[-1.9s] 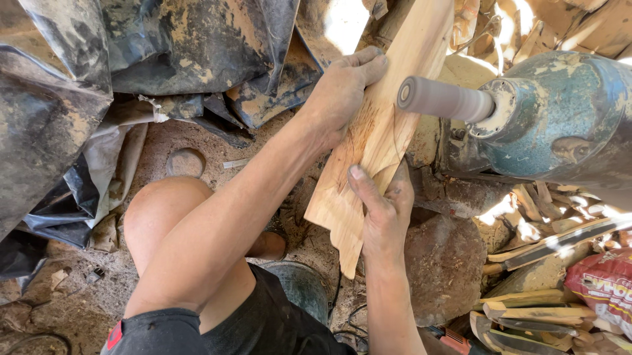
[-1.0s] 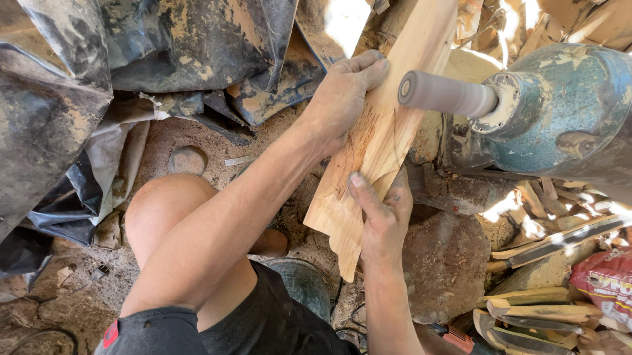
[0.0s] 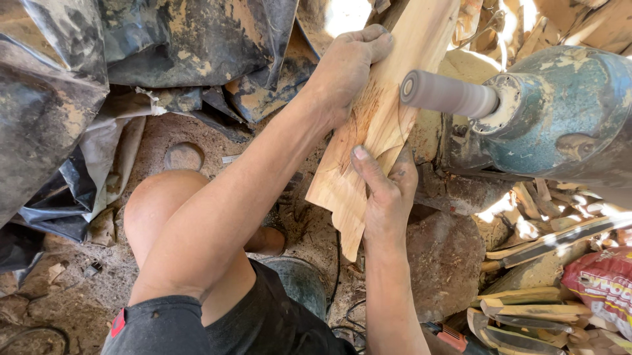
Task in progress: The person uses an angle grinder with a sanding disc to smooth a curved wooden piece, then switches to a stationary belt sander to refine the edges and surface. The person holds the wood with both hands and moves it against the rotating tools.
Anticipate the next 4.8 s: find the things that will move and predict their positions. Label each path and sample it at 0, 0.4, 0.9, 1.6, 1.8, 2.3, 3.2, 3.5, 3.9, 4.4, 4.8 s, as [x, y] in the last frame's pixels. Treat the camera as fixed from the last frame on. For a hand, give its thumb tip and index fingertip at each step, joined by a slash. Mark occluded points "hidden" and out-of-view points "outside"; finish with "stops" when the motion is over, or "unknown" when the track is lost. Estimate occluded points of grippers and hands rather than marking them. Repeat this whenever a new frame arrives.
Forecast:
curved pale wooden piece: [388, 101] [387, 87] [389, 103] [387, 76] [384, 68] [387, 79] [374, 102] [378, 115] [369, 155] [375, 140] [363, 185]
left hand: [389, 34]/[404, 40] [393, 20]/[407, 24] [392, 40]/[403, 38] [392, 10]/[405, 19] [388, 11]/[396, 22] [394, 14]/[407, 22] [378, 9]/[394, 11] [384, 16]/[402, 21] [376, 64]/[381, 60] [384, 51]/[398, 56] [373, 109]/[389, 116]
right hand: [363, 152]/[373, 128] [362, 136]/[373, 115] [363, 151]/[374, 127] [360, 118]/[371, 104] [354, 111]/[360, 101] [360, 122]/[367, 106] [360, 145]/[368, 115] [361, 157]/[371, 129] [347, 198]/[359, 165] [350, 185]/[363, 152] [333, 235]/[348, 200]

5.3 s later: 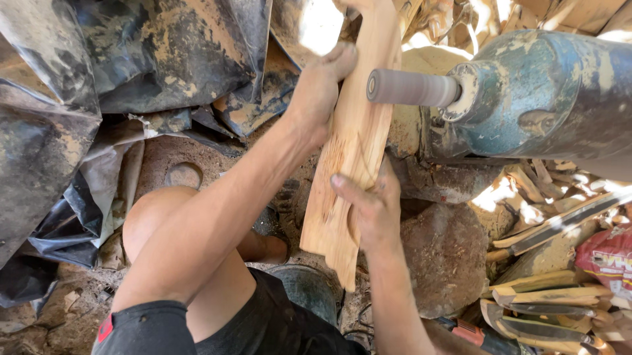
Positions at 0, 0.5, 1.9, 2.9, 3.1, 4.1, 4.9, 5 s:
curved pale wooden piece: [355, 131] [360, 100] [347, 182] [360, 115] [361, 101] [348, 200] [350, 210] [349, 207]
left hand: [352, 52]/[369, 54] [353, 13]/[365, 10] [335, 83]/[347, 81] [352, 20]/[367, 17] outside [360, 128]/[370, 130] [368, 138]/[368, 99] [376, 134]/[380, 91]
right hand: [337, 180]/[347, 148] [344, 148]/[358, 116] [342, 217]/[348, 171] [351, 146]/[353, 119] [353, 131]/[356, 106] [322, 237]/[335, 213] [331, 228]/[355, 197] [331, 222]/[354, 192]

